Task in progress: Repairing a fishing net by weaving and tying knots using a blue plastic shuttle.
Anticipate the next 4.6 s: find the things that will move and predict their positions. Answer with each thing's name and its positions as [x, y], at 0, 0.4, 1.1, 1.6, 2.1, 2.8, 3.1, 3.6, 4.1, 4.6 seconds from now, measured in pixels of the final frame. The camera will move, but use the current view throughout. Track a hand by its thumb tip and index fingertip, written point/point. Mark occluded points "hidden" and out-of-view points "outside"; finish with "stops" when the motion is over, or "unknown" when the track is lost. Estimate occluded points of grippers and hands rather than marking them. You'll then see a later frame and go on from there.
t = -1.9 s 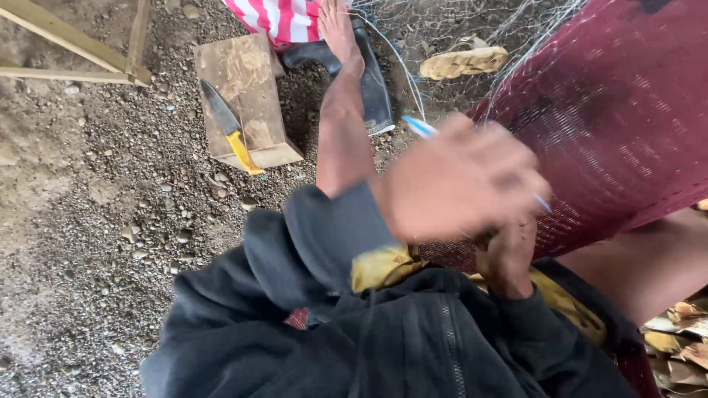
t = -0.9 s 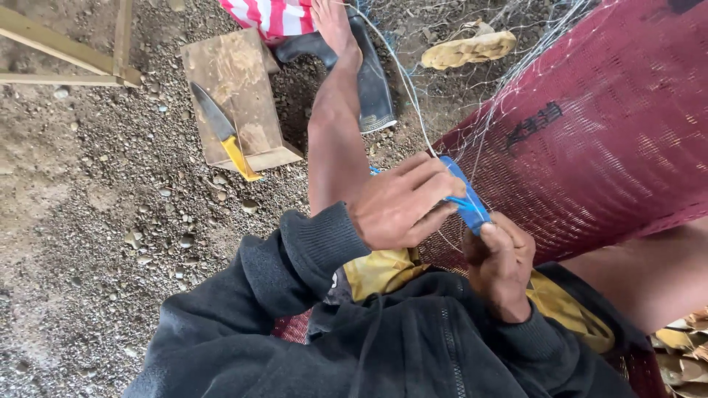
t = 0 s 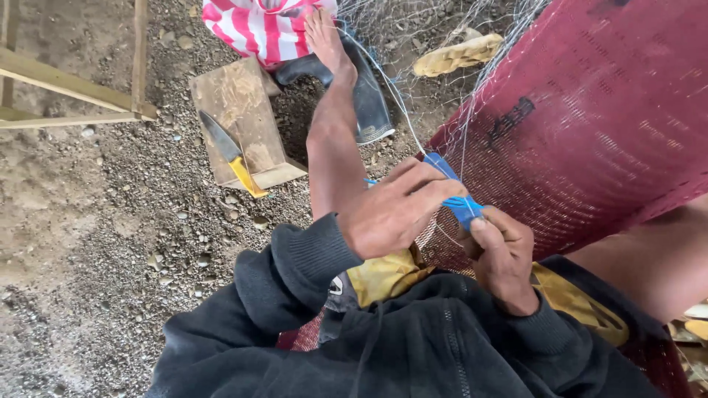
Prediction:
blue plastic netting shuttle: [436, 198] [434, 194] [448, 208] [454, 205] [441, 200] [426, 192] [423, 187] [448, 207] [431, 192] [486, 201]
blue oblong net float: [454, 190] [447, 187] [443, 179] [453, 192] [454, 193] [449, 197] [447, 198] [446, 197] [447, 196] [443, 178]
left hand: [442, 201]/[474, 187] [449, 203]/[479, 190] [480, 226]/[482, 225] [438, 223]/[448, 194] [415, 204]/[434, 186] [400, 188]/[423, 176] [399, 185]/[421, 173] [428, 197]/[442, 196] [415, 184]/[429, 179] [486, 242]/[500, 195]
right hand: [476, 219]/[460, 233] [464, 222]/[453, 239] [469, 235]/[468, 244] [476, 221]/[464, 239] [474, 224]/[473, 247] [474, 226]/[469, 247] [471, 227]/[464, 247] [465, 227]/[464, 249] [466, 224]/[463, 248] [470, 225]/[461, 238]

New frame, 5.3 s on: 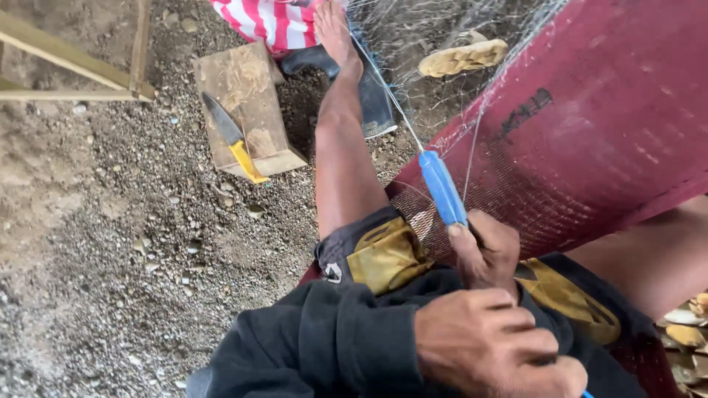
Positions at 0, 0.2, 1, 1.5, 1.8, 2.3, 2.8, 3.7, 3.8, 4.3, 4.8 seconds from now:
blue plastic netting shuttle: [553, 365] [570, 368] [405, 217] [497, 197] [486, 191] [473, 192] [466, 200] [446, 205] [441, 215] [457, 319] [497, 351]
blue oblong net float: [442, 190] [434, 197] [465, 193] [522, 171] [509, 170] [499, 175] [487, 181] [463, 171] [471, 177] [483, 201] [465, 217]
white fishing net with edge line: [459, 42] [452, 52] [477, 60] [506, 48] [497, 55] [491, 55] [494, 56] [482, 52] [483, 56] [475, 69] [451, 83]
left hand: [557, 357]/[558, 365] [561, 347]/[563, 353] [432, 200]/[433, 198] [530, 199]/[545, 172] [525, 196]/[538, 181] [507, 201]/[518, 184] [498, 207]/[515, 189] [476, 183]/[487, 177] [461, 189]/[476, 194] [467, 332]/[480, 324] outside/[586, 385]
right hand: [452, 221]/[466, 245] [445, 228]/[452, 242] [479, 228]/[474, 235] [568, 206]/[562, 190] [568, 258]/[567, 242] [541, 247]/[541, 253] [532, 252]/[524, 256] [493, 204]/[487, 218] [497, 204]/[491, 213] [509, 233]/[509, 237] [485, 252]/[487, 253]

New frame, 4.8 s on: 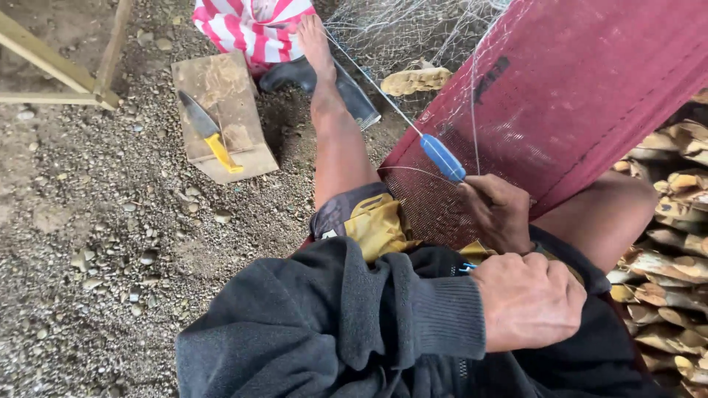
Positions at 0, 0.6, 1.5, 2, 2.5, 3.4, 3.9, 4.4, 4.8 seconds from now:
blue plastic netting shuttle: [481, 272] [401, 217] [439, 202] [446, 218] [429, 212] [296, 183] [362, 210] [323, 197] [381, 252]
blue oblong net float: [442, 158] [456, 143] [442, 177] [439, 192] [425, 179] [400, 191] [413, 193] [418, 195] [423, 181]
white fishing net with edge line: [426, 39] [407, 48] [388, 72] [379, 86] [368, 76] [364, 83] [364, 92] [368, 89] [367, 78]
left hand: [554, 291]/[558, 280] [405, 217]/[417, 205] [450, 201]/[448, 194] [449, 219]/[442, 208] [454, 216]/[455, 193] [272, 166]/[295, 152] [376, 220]/[372, 211] [350, 207]/[355, 215] [388, 270]/[395, 267]
right hand: [461, 185]/[463, 189] [492, 159]/[482, 173] [487, 191]/[464, 212] [486, 213]/[452, 229] [461, 211]/[446, 218] [426, 213]/[428, 222] [438, 212]/[429, 218] [440, 213]/[440, 225] [450, 204]/[448, 214]

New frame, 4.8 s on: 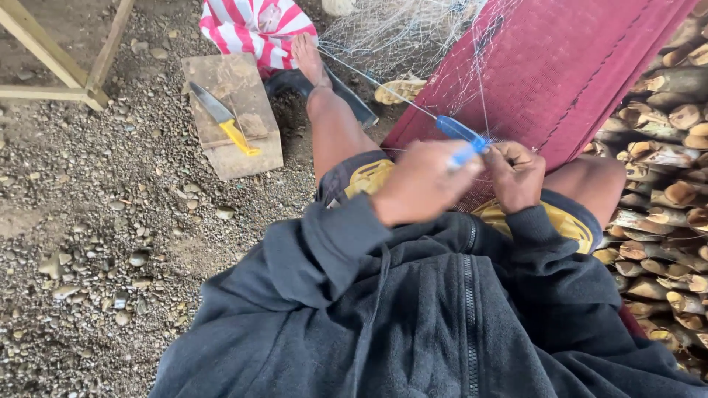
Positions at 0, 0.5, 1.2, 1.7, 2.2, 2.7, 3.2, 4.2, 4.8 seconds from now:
blue plastic netting shuttle: [462, 157] [537, 220] [465, 159] [464, 153] [482, 150] [480, 151] [419, 113] [526, 250] [466, 176]
blue oblong net float: [460, 133] [452, 141] [461, 135] [462, 133] [462, 125] [451, 127] [455, 139] [450, 144] [460, 137]
left hand: [472, 170]/[474, 172] [547, 222]/[532, 201] [467, 159]/[468, 153] [461, 149]/[461, 137] [476, 143]/[485, 124] [492, 141]/[498, 133] [437, 126]/[428, 125] [511, 237]/[519, 215] [469, 176]/[470, 177]
right hand: [485, 151]/[485, 159] [490, 146]/[479, 162] [506, 139]/[485, 161] [514, 132]/[488, 156] [491, 148]/[477, 169] [496, 147]/[481, 171] [482, 160]/[479, 165] [473, 162]/[475, 163] [509, 147]/[484, 154]

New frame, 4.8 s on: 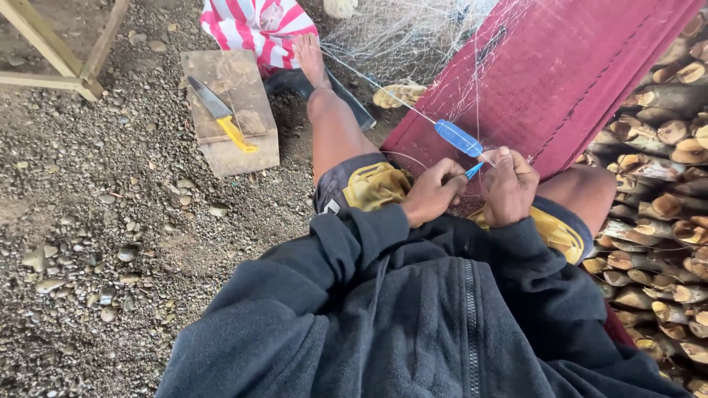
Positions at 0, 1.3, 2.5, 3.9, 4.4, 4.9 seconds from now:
blue plastic netting shuttle: [462, 177] [404, 67] [583, 217] [461, 119] [462, 172] [461, 158]
blue oblong net float: [458, 138] [449, 141] [458, 140] [457, 140] [452, 136] [442, 133]
white fishing net with edge line: [415, 39] [432, 34] [414, 38] stops
left hand: [465, 177]/[466, 178] [389, 38]/[401, 34] [545, 232]/[573, 218] [459, 106]/[467, 101] [467, 171]/[461, 164] [482, 152]/[483, 141]
right hand: [505, 148]/[481, 155] [489, 149]/[472, 151] [491, 147]/[486, 151] [494, 147]/[489, 152] [492, 146]/[485, 153] [484, 150]/[474, 160]

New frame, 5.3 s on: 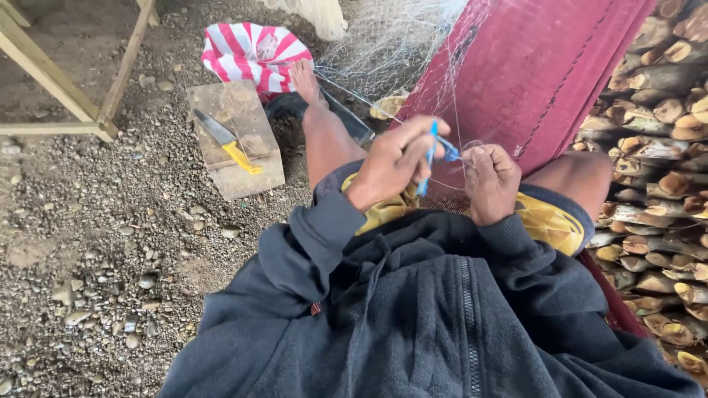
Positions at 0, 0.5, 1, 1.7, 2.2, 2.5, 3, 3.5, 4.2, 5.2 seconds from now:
blue plastic netting shuttle: [428, 158] [435, 174] [398, 112] [397, 163] [366, 140] [370, 140] [360, 133] [384, 114] [420, 161] [418, 156]
blue oblong net float: [445, 147] [443, 146] [442, 145] [448, 148] [443, 149] [444, 150] [446, 146] [444, 145] [433, 139] [429, 137]
white fishing net with edge line: [404, 49] [393, 54] [402, 53] [396, 64] [394, 65] [394, 63] [389, 70] [388, 72] [388, 65] [391, 65]
left hand: [431, 140]/[446, 127] [448, 146]/[456, 136] [390, 88]/[403, 88] [416, 171]/[413, 173] [388, 141]/[379, 148] [392, 141]/[379, 149] [369, 107]/[385, 113] [388, 116]/[403, 120] [449, 145]/[436, 149] [448, 144]/[435, 150]
right hand: [477, 148]/[466, 155] [464, 155]/[459, 161] [475, 163]/[471, 154] [480, 164]/[473, 161] [475, 162]/[473, 163] [475, 164]/[473, 165] [476, 162]/[470, 164] [472, 162]/[473, 169] [454, 166]/[450, 166] [457, 164]/[451, 166]

